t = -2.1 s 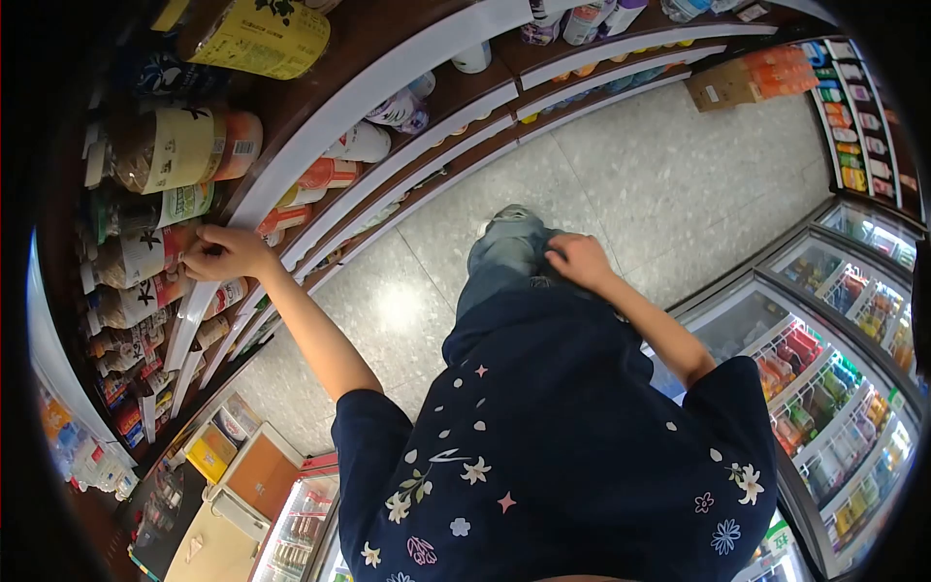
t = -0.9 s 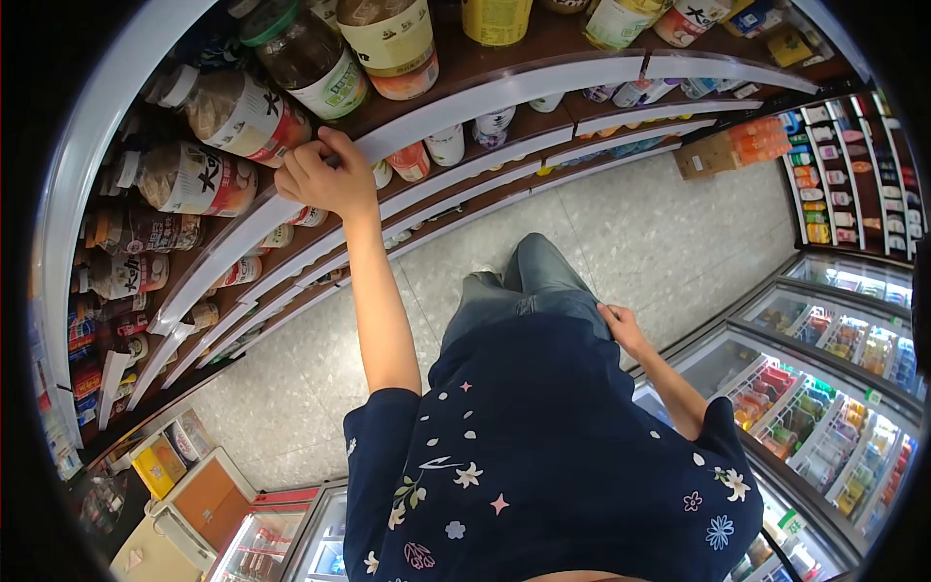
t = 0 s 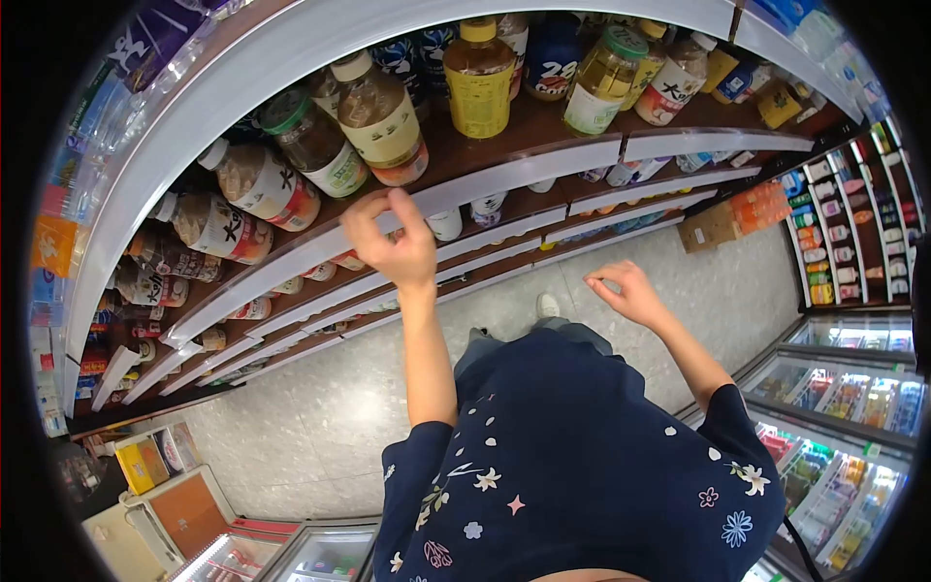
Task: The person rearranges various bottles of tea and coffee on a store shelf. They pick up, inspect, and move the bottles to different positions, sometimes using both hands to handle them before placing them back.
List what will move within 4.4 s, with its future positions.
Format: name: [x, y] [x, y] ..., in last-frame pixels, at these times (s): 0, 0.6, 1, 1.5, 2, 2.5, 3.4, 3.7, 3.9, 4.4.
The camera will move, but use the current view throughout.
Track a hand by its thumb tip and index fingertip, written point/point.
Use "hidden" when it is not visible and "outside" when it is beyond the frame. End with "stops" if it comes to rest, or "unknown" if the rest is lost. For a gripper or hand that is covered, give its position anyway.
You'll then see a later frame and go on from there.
yellow chrysanthemum tea bottle: [479, 81] [488, 80] [546, 85] stops
green-capped tea bottle: [604, 81] [604, 81] [604, 81] [604, 80] [644, 123] [483, 91] [443, 88] [443, 88] [443, 88] [446, 95]
blue-capped bottle with blue floral label: [436, 52] [436, 52] [436, 52] [436, 52] [436, 52] [436, 52] [457, 31] [464, 25] [469, 21] [501, 64]
left hand: [398, 190]/[392, 200] [520, 110]/[457, 92] [562, 120]/[509, 96] [547, 144]/[531, 124] [454, 190]/[435, 182] [442, 190]/[412, 175] [427, 180]/[391, 165] [426, 180]/[392, 167] [428, 185]/[397, 177] [467, 153]/[432, 123]
right hand: [592, 285]/[593, 282] [647, 144]/[648, 117] [613, 127]/[626, 76] [601, 113]/[626, 72] [613, 143]/[662, 114] [459, 138]/[513, 77] [466, 8]/outside [460, 18]/outside [464, 20]/outside [495, 77]/[493, 28]

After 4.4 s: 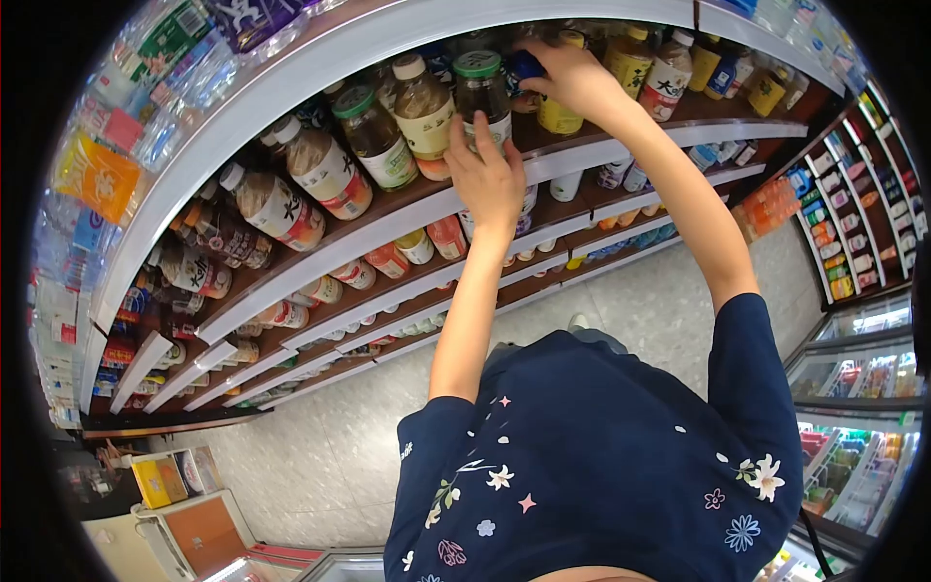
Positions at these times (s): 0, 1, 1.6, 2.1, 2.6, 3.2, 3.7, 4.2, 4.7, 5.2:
yellow chrysanthemum tea bottle: [561, 102] [561, 102] [561, 102] [561, 102] [561, 102] [561, 102] [574, 80] stops
green-capped tea bottle: [483, 99] [493, 74] [497, 75] stops
blue-capped bottle with blue floral label: [525, 73] [552, 96] [485, 95] [474, 93] stops
left hand: [504, 143]/[478, 114] [505, 143]/[483, 102] [513, 161]/[508, 129] [510, 159]/[504, 127] [511, 159]/[503, 128] [511, 158]/[503, 135] stops
right hand: [523, 81]/[517, 42] [560, 77]/[572, 38] [499, 89]/[510, 53] [603, 116]/[608, 108] [602, 123]/[597, 117] [594, 119]/[600, 114] [546, 115]/[597, 85] [553, 116]/[597, 93] stops

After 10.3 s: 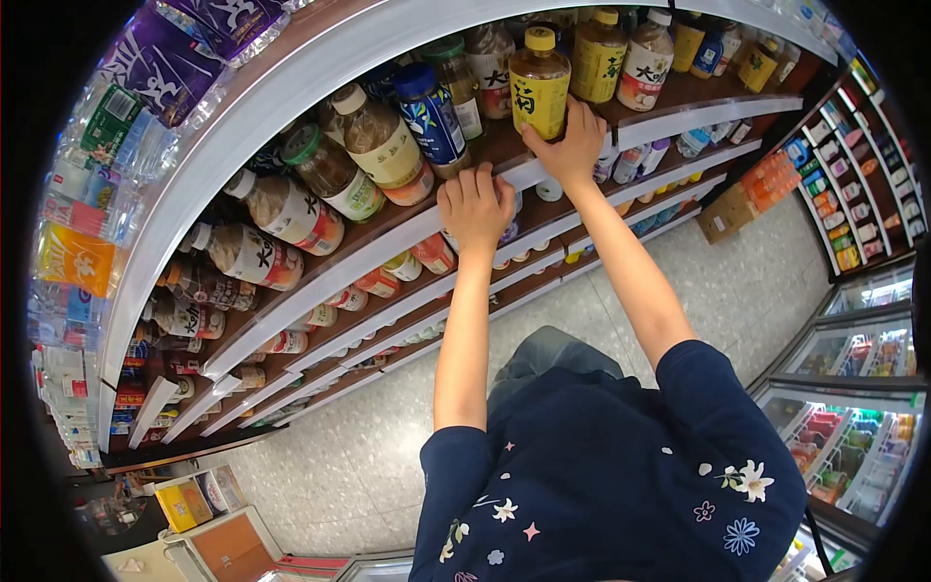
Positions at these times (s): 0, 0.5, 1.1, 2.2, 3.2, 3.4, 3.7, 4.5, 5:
yellow chrysanthemum tea bottle: [598, 57] [598, 57] [598, 57] [598, 57] [598, 57] [598, 57] [598, 57] [598, 57] [612, 71]
left hand: [494, 177]/[486, 165] [494, 178]/[487, 164] [495, 178]/[487, 165] [494, 177]/[487, 164] [492, 180]/[481, 167] [493, 177]/[481, 167] [489, 171]/[483, 163] [608, 113]/[606, 107] [618, 86]/[583, 72]
right hand: [521, 125]/[561, 96] [521, 126]/[561, 97] [548, 221]/[561, 201] [569, 319]/[574, 322] [633, 297]/[635, 294] [637, 282]/[637, 280] [655, 240]/[650, 238] [667, 81]/[669, 66] [649, 98]/[648, 60]

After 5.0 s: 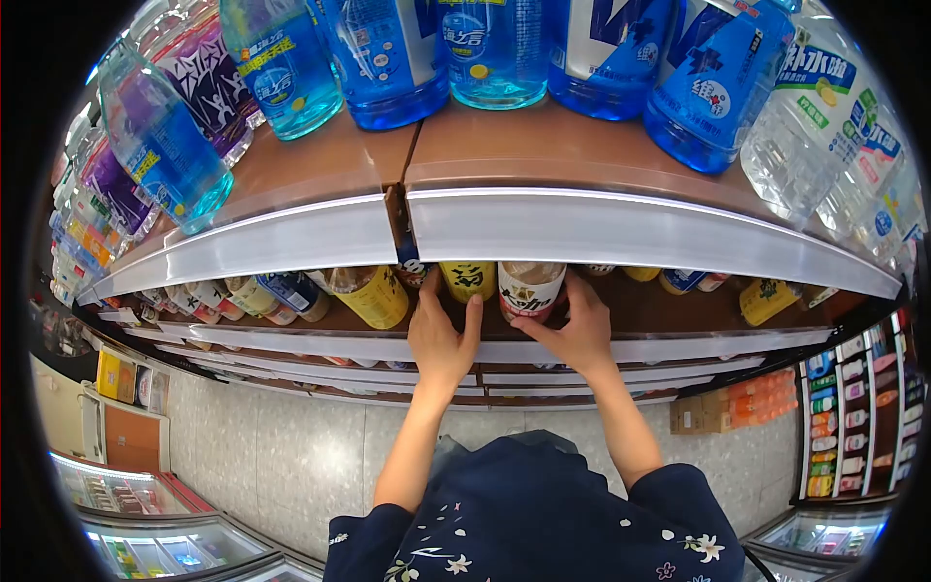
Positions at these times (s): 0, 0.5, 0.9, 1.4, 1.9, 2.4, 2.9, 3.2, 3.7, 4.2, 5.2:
white-capped barley tea bottle: [529, 291] [530, 296] [539, 297] [579, 307] [578, 319] [494, 316] [427, 293] [440, 292] [435, 287] [443, 283] [443, 283]
yellow chrysanthemum tea bottle: [467, 279] [467, 279] [479, 279] [506, 277] [510, 273] [510, 273] [510, 273] [510, 273] [506, 268] [561, 283] [614, 286]
green-capped tea bottle: hidden hidden hidden hidden hidden hidden hidden hidden hidden [521, 248] [538, 287]
left hand: [475, 297]/[436, 270] [483, 293]/[442, 265] [489, 292]/[453, 268] [496, 294]/[475, 273] [489, 308]/[480, 287] [456, 341]/[439, 315] [434, 333]/[411, 301] [453, 334]/[417, 296] [453, 337]/[423, 306] [488, 357]/[470, 332] [561, 313]/[512, 271]
right hand: [517, 321]/[558, 265] [515, 332]/[549, 278] [520, 332]/[555, 280] [537, 345]/[569, 293] [531, 358]/[572, 300] [466, 353]/[507, 303] [430, 324]/[471, 276] [434, 320]/[479, 285] [487, 295]/[542, 259] [537, 323]/[587, 277] [604, 323]/[639, 291]

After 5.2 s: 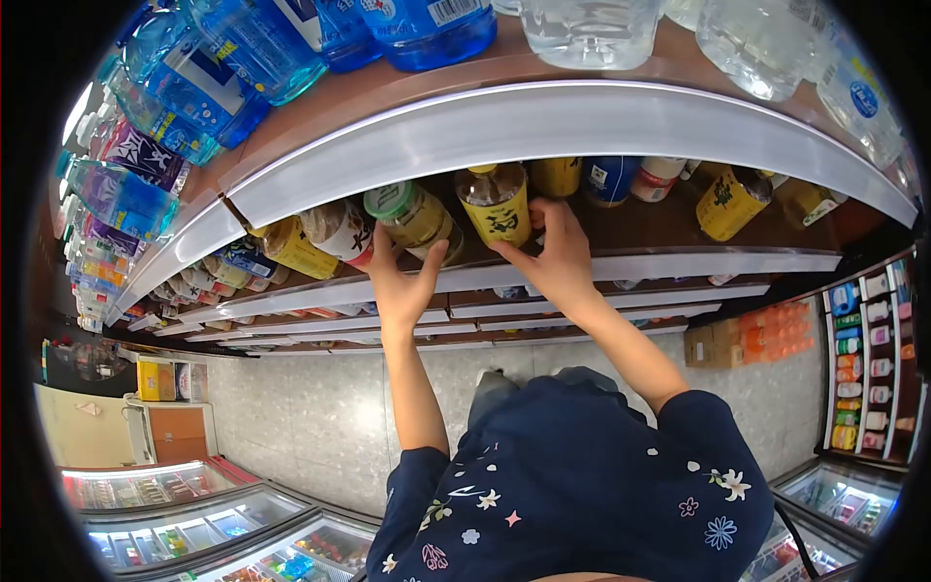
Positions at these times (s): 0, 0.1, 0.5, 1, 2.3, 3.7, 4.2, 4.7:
yellow chrysanthemum tea bottle: [496, 205] [484, 203] [449, 196] hidden [406, 181] hidden hidden hidden
green-capped tea bottle: [415, 220] [407, 223] [410, 217] [423, 213] [477, 184] [500, 191] [500, 191] [532, 179]
dark tea bottle with yellow label: [556, 176] [556, 176] [556, 176] [556, 176] [599, 209] [419, 208] [414, 201] [414, 201]
dark blue coffee bottle: [611, 179] [611, 179] [611, 179] [611, 179] [611, 179] [611, 179] [611, 169] [605, 198]
left hand: [443, 240]/[396, 209] [438, 246]/[388, 215] [438, 247]/[384, 207] [446, 242]/[384, 191] [482, 232]/[458, 212] [430, 238]/[378, 219] [503, 242]/[453, 200] [547, 225]/[503, 185]
right hand: [500, 244]/[533, 207] [486, 240]/[520, 206] [461, 205]/[460, 176] [529, 234]/[530, 219] [593, 240]/[619, 170] [494, 222]/[497, 202] [578, 170]/[637, 147] [593, 222]/[636, 176]

